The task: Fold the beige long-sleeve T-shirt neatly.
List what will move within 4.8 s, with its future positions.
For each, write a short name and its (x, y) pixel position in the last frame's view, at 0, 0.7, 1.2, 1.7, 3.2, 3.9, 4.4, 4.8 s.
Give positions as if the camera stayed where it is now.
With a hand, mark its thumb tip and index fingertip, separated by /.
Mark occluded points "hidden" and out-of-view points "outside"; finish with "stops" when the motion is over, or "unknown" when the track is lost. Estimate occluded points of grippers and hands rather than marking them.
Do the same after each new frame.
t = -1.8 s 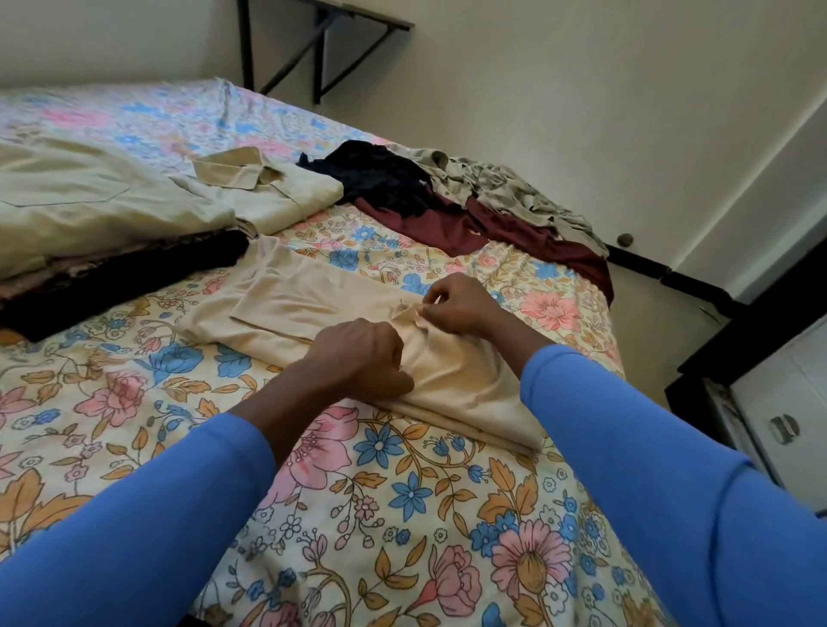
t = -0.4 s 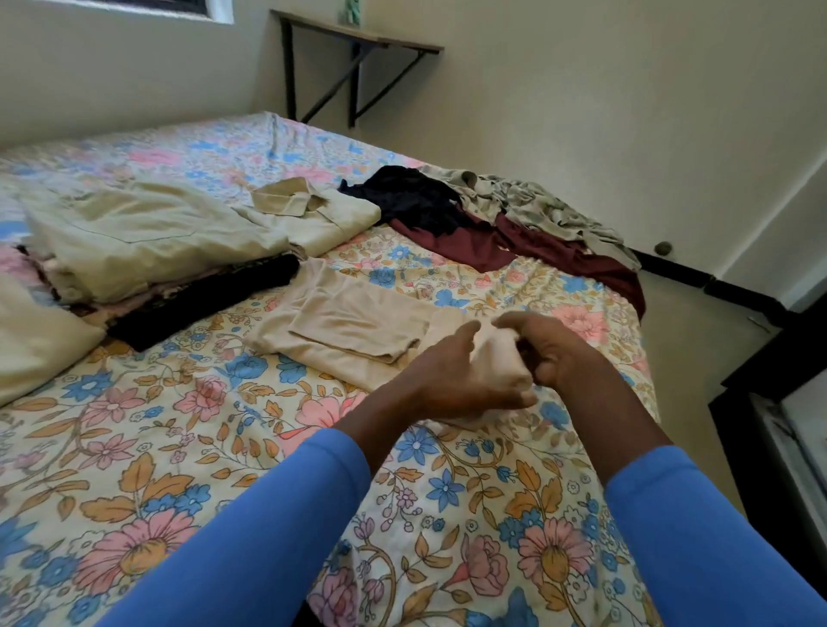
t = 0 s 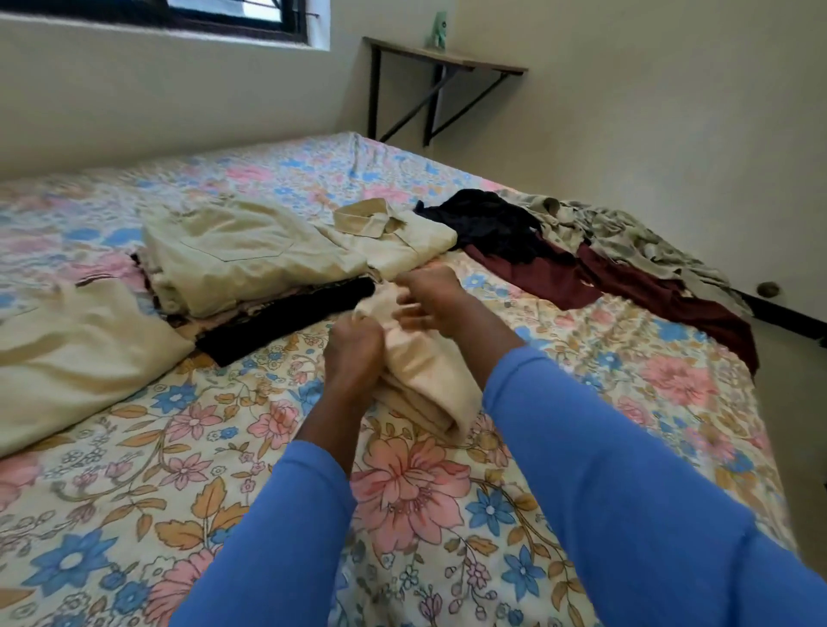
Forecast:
beige long-sleeve T-shirt: (413, 365) (414, 348) (515, 341) (545, 485) (423, 307) outside outside (105, 349)
left hand: (380, 324)/(377, 327) (454, 329)/(419, 301) (529, 276)/(509, 279) (443, 423)/(430, 423) (347, 299)/(360, 283) (16, 426)/(32, 423) (14, 455)/(30, 445) (412, 329)/(388, 314)
right hand: (401, 287)/(407, 288) (455, 333)/(456, 343) (590, 317)/(576, 323) (646, 480)/(657, 491) (460, 323)/(422, 329) (109, 370)/(133, 347) (150, 382)/(164, 373) (450, 360)/(446, 350)

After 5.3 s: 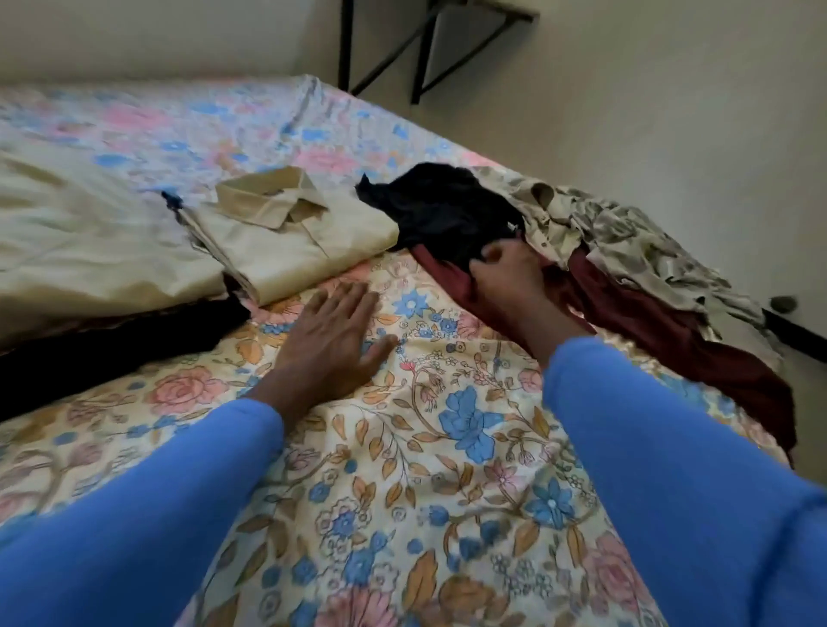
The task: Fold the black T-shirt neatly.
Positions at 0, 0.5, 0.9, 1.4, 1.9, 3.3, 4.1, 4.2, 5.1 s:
black T-shirt: (442, 211) (459, 249) (400, 574) outside outside hidden outside outside outside
left hand: (395, 335)/(373, 289) (391, 335)/(372, 296) (370, 560)/(372, 523) (348, 536)/(393, 544) outside unknown
right hand: (473, 262)/(481, 259) (488, 270)/(478, 297) outside outside outside unknown

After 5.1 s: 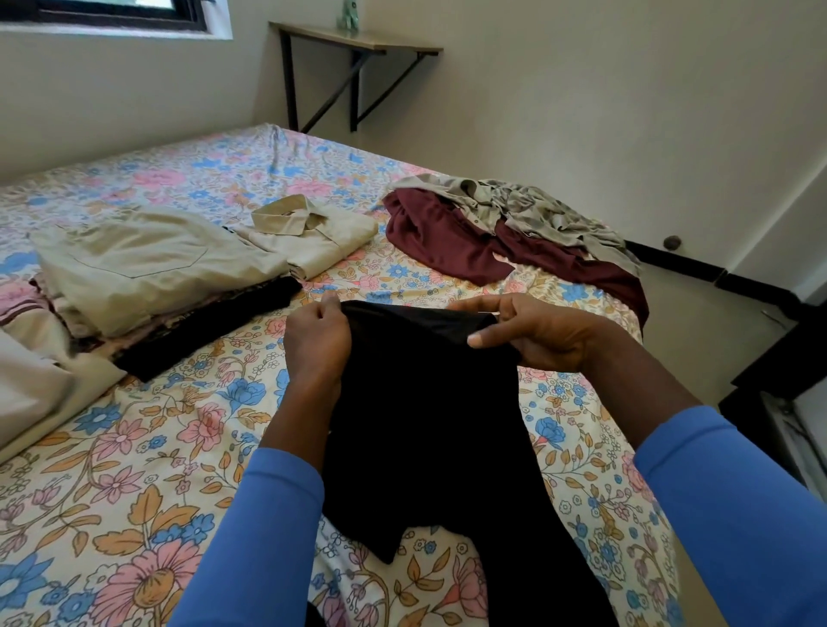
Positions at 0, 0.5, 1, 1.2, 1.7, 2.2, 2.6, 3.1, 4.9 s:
black T-shirt: (433, 446) (441, 445) (435, 440) (438, 447) (503, 331) hidden hidden (759, 349) outside
left hand: (329, 288)/(344, 323) (443, 305)/(427, 271) (307, 282)/(316, 285) (291, 287)/(298, 292) (310, 78)/(320, 80) unknown
right hand: (467, 336)/(449, 323) (436, 303)/(426, 301) (488, 369)/(494, 351) (502, 452)/(513, 444) (725, 213)/(714, 217) unknown

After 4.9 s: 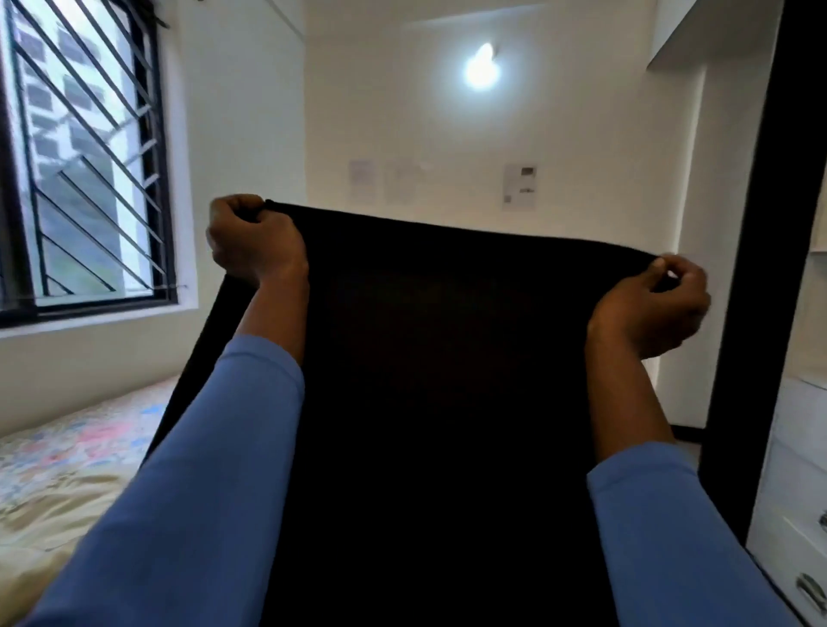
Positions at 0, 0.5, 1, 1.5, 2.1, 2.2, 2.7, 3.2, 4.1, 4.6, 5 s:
black T-shirt: (446, 440) (436, 563) (430, 607) (414, 573) (423, 576) (435, 580) (439, 580) (437, 581) (437, 583) (402, 593) (385, 598)
left hand: (251, 219)/(254, 199) (350, 438)/(350, 439) (387, 480)/(373, 472) outside outside outside (246, 596)/(211, 621) (233, 576)/(218, 575) (235, 565)/(208, 597) (266, 557)/(233, 584) (268, 564)/(245, 585)
right hand: (666, 276)/(670, 265) (535, 463)/(531, 458) (528, 497)/(540, 502) (553, 614)/(553, 618) outside/(601, 609) outside/(556, 599) outside outside outside (304, 496)/(324, 503) (333, 490)/(340, 485)

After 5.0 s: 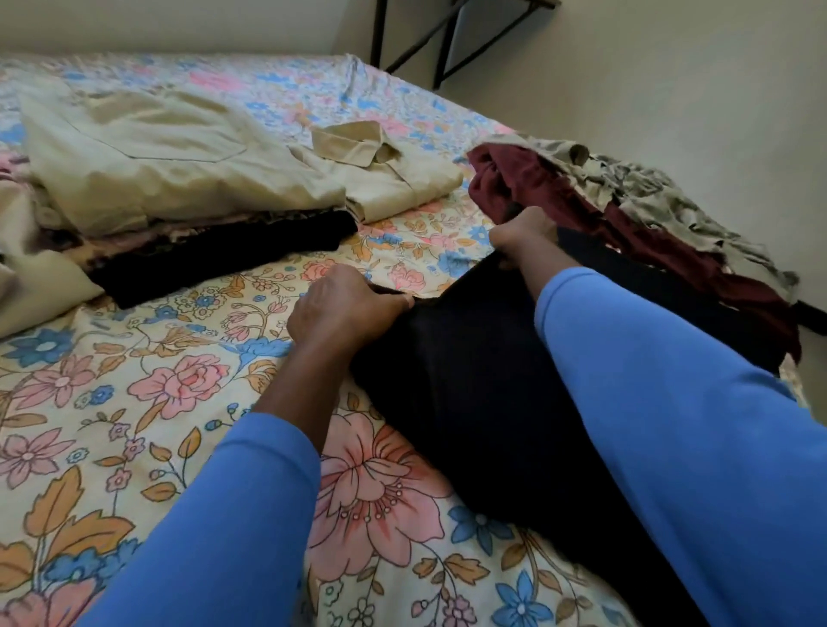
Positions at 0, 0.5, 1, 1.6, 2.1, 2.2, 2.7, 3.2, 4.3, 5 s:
black T-shirt: (543, 394) (676, 458) (706, 461) (709, 471) (627, 442) (607, 440) (604, 434) (632, 444) (676, 429) (664, 423)
left hand: (418, 297)/(382, 309) (710, 457)/(667, 445) (538, 535)/(558, 468) (627, 583)/(546, 467) (647, 256)/(606, 270) (619, 243)/(579, 252) (622, 236)/(614, 239) (661, 289)/(644, 281) (636, 593)/(611, 504) (688, 607)/(667, 543)
right hand: (498, 242)/(508, 239) (647, 312)/(648, 312) (612, 397)/(635, 371) (720, 471)/(704, 438) (645, 335)/(647, 371) (646, 328)/(642, 369) (646, 333)/(653, 366) (639, 336)/(645, 374) (674, 457)/(686, 474) (687, 399)/(689, 456)

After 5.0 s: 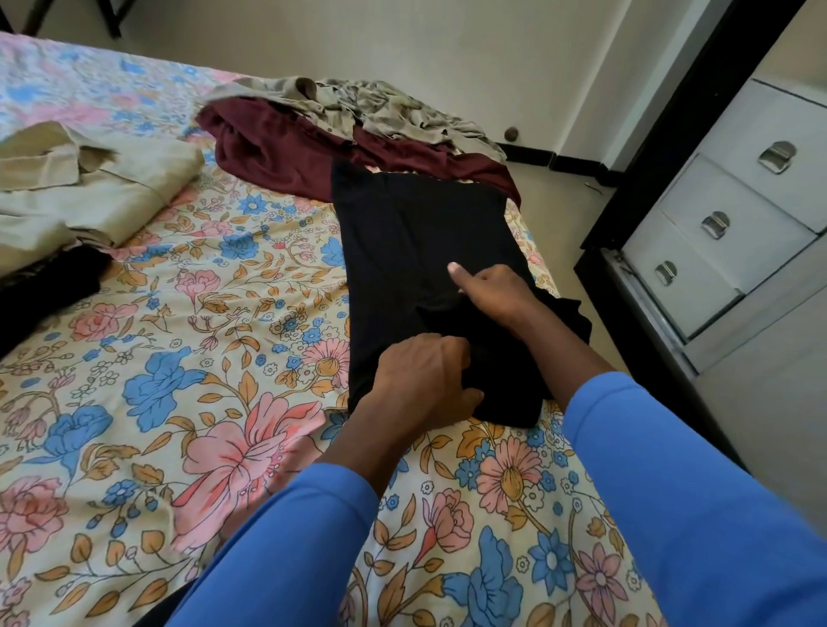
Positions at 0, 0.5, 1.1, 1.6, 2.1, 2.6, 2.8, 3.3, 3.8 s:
black T-shirt: (439, 291) (434, 290) (449, 296) (479, 294) (471, 301) (461, 299) (447, 291) (454, 304) (431, 287)
left hand: (481, 388)/(463, 362) (386, 276)/(389, 284) (384, 414)/(378, 385) (519, 386)/(473, 345) (520, 399)/(500, 344) (441, 272)/(443, 293) (436, 279)/(441, 305) (462, 268)/(437, 234) (469, 224)/(447, 234)
right hand: (442, 268)/(462, 302) (428, 306)/(441, 307) (494, 421)/(486, 399) (582, 347)/(599, 347) (566, 326)/(577, 333) (479, 281)/(489, 254) (409, 343)/(405, 308) (475, 316)/(463, 302) (482, 171)/(488, 179)

